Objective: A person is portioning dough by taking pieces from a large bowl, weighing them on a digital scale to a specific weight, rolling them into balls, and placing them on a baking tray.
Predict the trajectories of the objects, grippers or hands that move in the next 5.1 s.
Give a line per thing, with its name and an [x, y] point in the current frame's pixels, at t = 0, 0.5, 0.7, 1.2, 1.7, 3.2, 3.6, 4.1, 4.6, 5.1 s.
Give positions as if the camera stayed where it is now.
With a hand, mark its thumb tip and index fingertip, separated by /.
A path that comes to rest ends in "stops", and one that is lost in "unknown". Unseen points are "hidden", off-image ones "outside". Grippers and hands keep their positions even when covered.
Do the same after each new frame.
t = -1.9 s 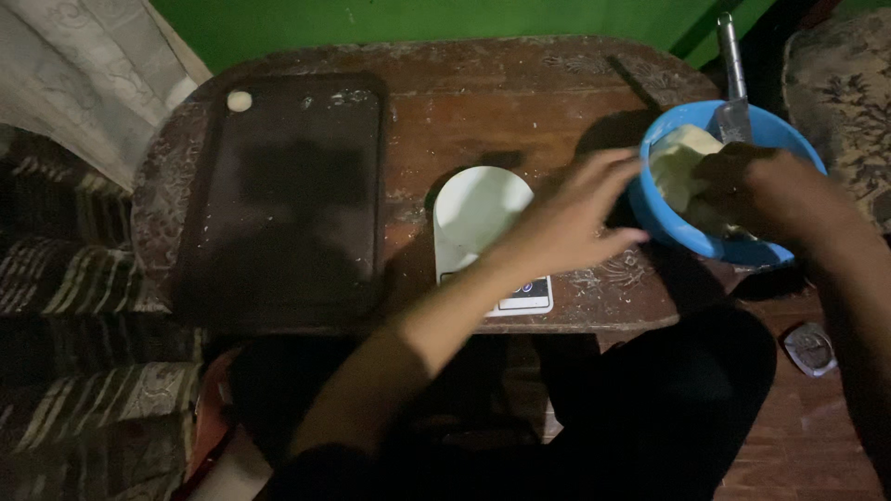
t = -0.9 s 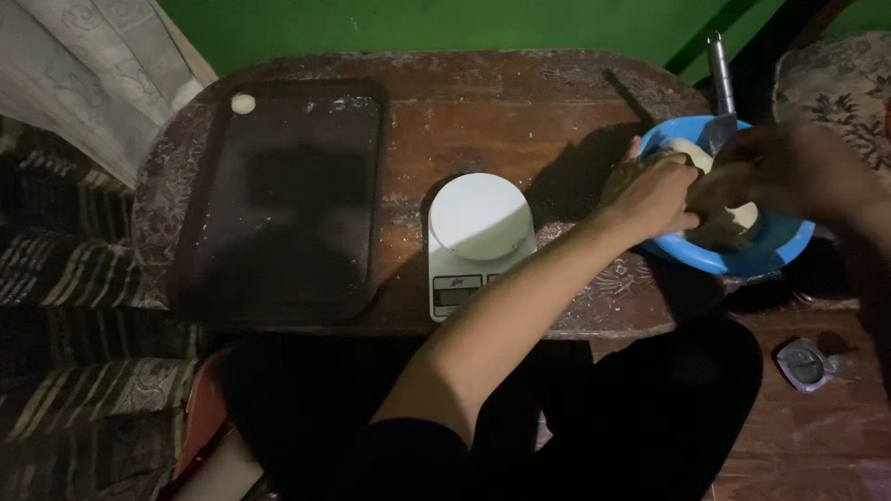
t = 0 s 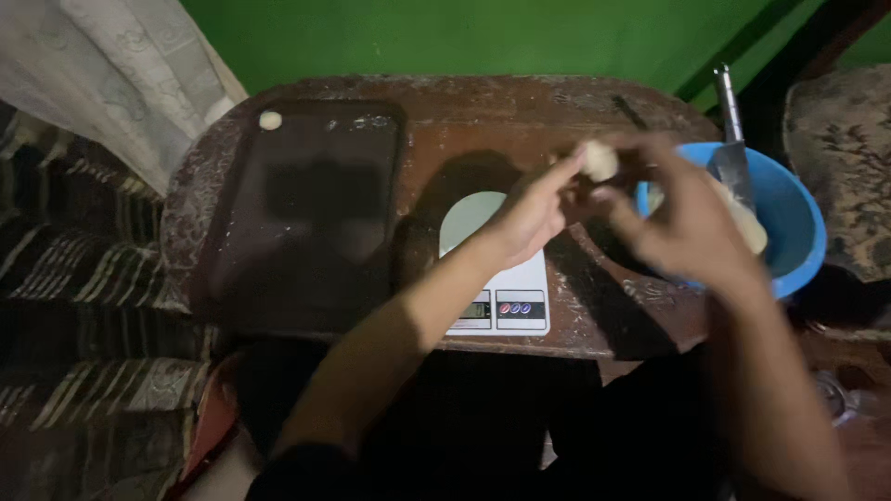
small dough ball: [599, 160] [458, 201] [465, 207] [480, 223] [480, 223] hidden hidden [410, 212] [443, 211] [477, 210]
left hand: [588, 160]/[610, 156] [478, 223]/[462, 195] [494, 239]/[500, 222] [460, 214]/[451, 176] [420, 198]/[409, 171] [465, 225]/[464, 199] [479, 244]/[481, 237] [403, 189]/[413, 187] [428, 196]/[443, 238] [471, 211]/[483, 190]
right hand: [607, 201]/[614, 158] [610, 186]/[632, 145] [627, 189]/[643, 147] [705, 181]/[689, 190] [750, 196]/[762, 192] [595, 154]/[568, 201] [521, 205]/[452, 234] [510, 218]/[492, 201] [578, 195]/[546, 178] [615, 200]/[576, 175]

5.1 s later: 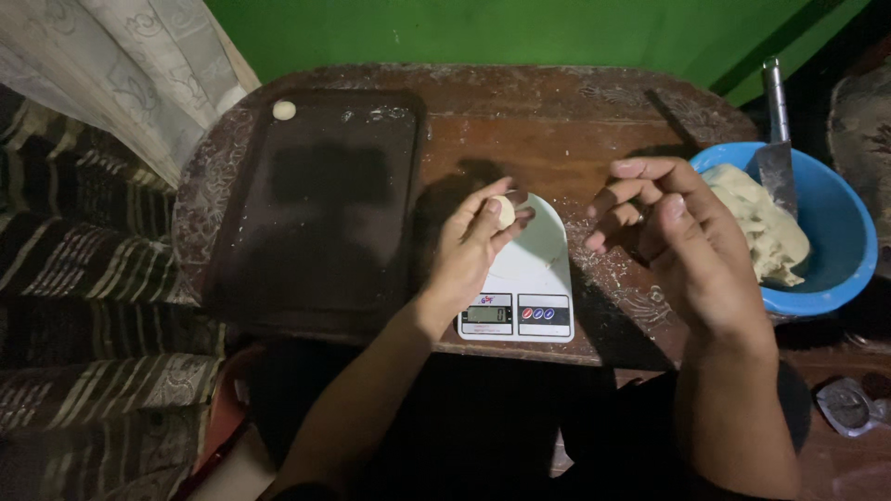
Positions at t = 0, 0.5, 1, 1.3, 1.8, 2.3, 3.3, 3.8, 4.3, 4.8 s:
small dough ball: [501, 212] [482, 232] [486, 241] [517, 244] [584, 252] hidden hidden hidden [627, 169] [591, 189]
left hand: [495, 213]/[508, 191] [475, 203]/[489, 200] [450, 202]/[500, 205] [512, 223]/[570, 172] [566, 273]/[638, 161] [537, 298]/[613, 161] [617, 343]/[649, 185] [552, 321]/[595, 176] [452, 291]/[442, 210] [470, 287]/[456, 192]
right hand: [669, 215]/[620, 183] [646, 218]/[602, 188] [627, 201]/[588, 172] [620, 199]/[588, 166] [676, 213]/[617, 155] [685, 239]/[602, 165] [614, 199]/[549, 181] [668, 158]/[622, 209] [606, 170]/[596, 154] [606, 162]/[585, 183]

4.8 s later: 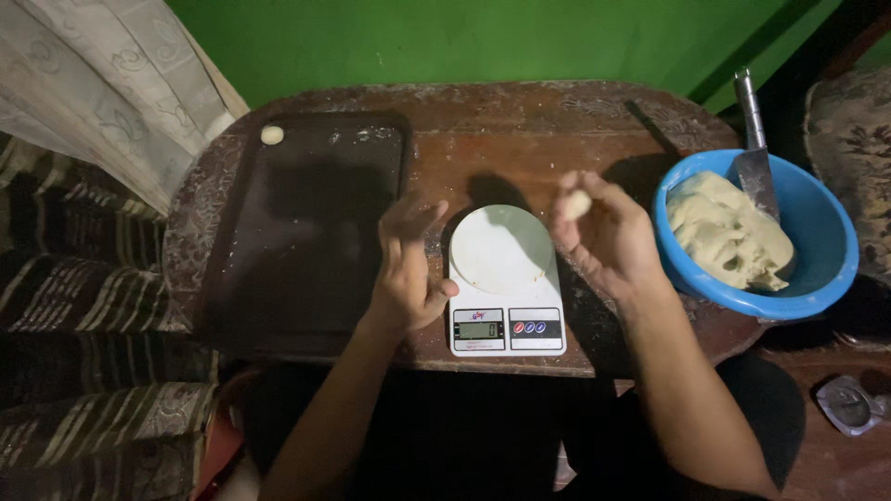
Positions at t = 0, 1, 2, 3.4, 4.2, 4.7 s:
small dough ball: [575, 205] hidden [455, 268] [570, 254] [551, 265] [487, 266]
left hand: [458, 308]/[441, 213] [437, 240]/[462, 253] [454, 249]/[473, 267] [499, 280]/[508, 246] [542, 306]/[543, 262] [499, 272]/[507, 259]
right hand: [588, 178]/[569, 199] [564, 203]/[556, 194] [542, 293]/[545, 270] [558, 270]/[554, 249] [543, 282]/[547, 263] [544, 286]/[546, 259]

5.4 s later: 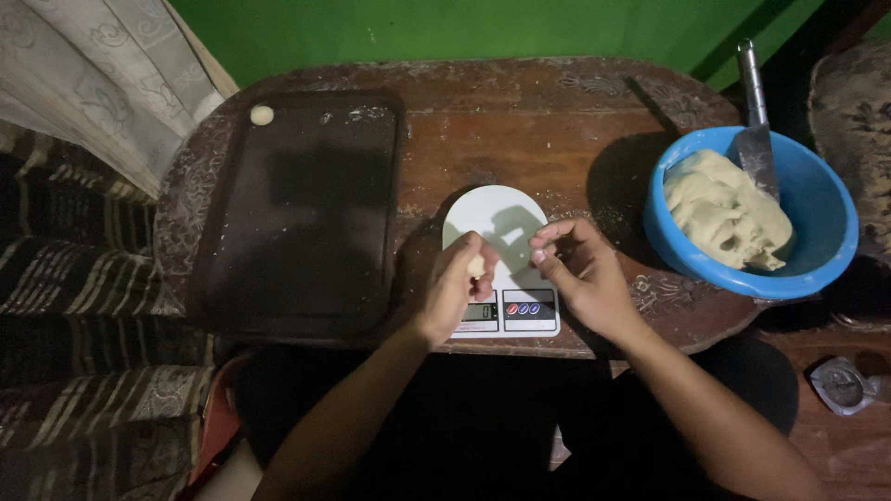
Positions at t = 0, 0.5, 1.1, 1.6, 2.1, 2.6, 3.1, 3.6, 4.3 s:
small dough ball: [476, 266] [542, 273] [556, 260] [493, 224] [445, 196] [272, 85] [285, 115] stops
left hand: [477, 251]/[497, 261] [526, 243]/[566, 192] [516, 273]/[527, 162] [605, 265]/[620, 223] [440, 157]/[471, 202] [284, 99]/[271, 71] [274, 128]/[283, 129] [215, 73]/[216, 63] [421, 224]/[426, 216]
right hand: [538, 263]/[542, 241] [608, 189]/[548, 165] [624, 225]/[552, 180] [676, 195]/[595, 201] [642, 219]/[561, 214] [608, 234]/[589, 222] [584, 245]/[568, 237] [592, 234]/[579, 222] [732, 251]/[741, 178]

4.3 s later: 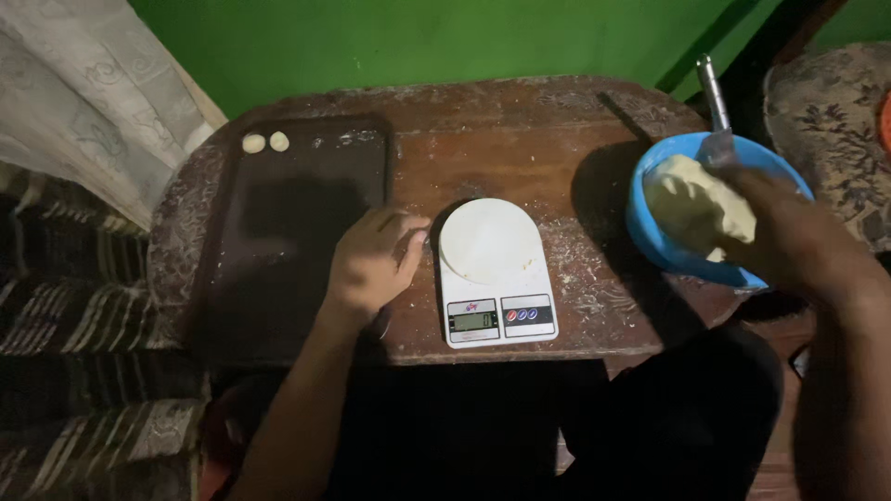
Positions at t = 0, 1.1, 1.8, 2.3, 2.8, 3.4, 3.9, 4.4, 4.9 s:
small piece of dough: hidden hidden [699, 229] [749, 211] outside [529, 246] [479, 243] [488, 233] [482, 240]
left hand: [419, 241]/[423, 233] [694, 285]/[700, 209] [680, 279]/[675, 234] [677, 280]/[684, 229] [678, 294]/[702, 175] [534, 261]/[563, 231] [485, 269]/[499, 245] [496, 253]/[486, 219] [479, 241]/[464, 191]
right hand: [708, 248]/[709, 182] [690, 255]/[676, 234] [697, 249]/[701, 227] [747, 225]/[751, 208] [841, 139]/outside [545, 255]/[542, 179] [555, 251]/[554, 197] [625, 235]/[626, 164] [646, 209]/[655, 171]

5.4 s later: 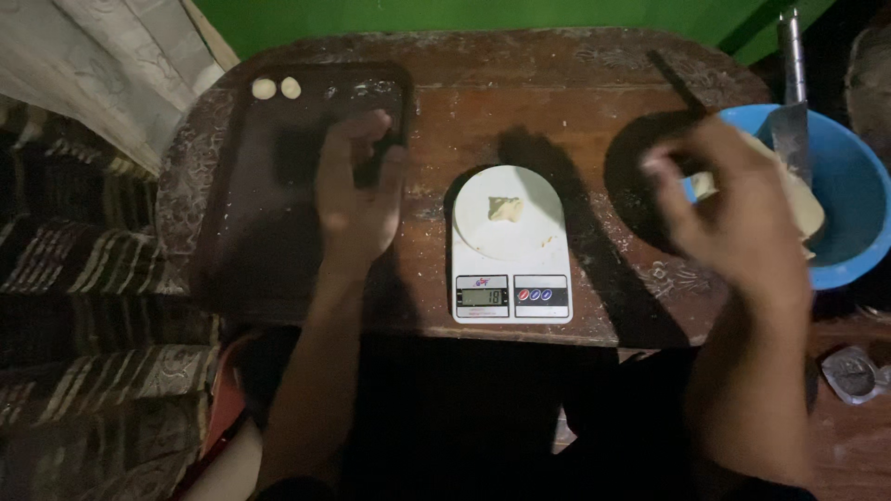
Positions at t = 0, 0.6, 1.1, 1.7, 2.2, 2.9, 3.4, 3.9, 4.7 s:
small piece of dough: [505, 209] [505, 209] [505, 209] [505, 209] [505, 209] [505, 209] [498, 211] [547, 188] hidden
left hand: [402, 158]/[382, 129] [429, 177]/[419, 152] [433, 179]/[428, 157] [430, 179]/[426, 163] [440, 179]/[433, 161] [430, 177]/[424, 159] [435, 180]/[432, 160] [434, 179]/[428, 159] [519, 243]/[520, 221]
right hand: [656, 175]/[660, 178] [681, 215]/[687, 172] [721, 199]/[758, 226] [791, 198]/[809, 202] [548, 206]/[557, 196] [591, 177]/[606, 135] [501, 237]/[508, 205] [578, 185]/[537, 171] [603, 189]/[479, 210]

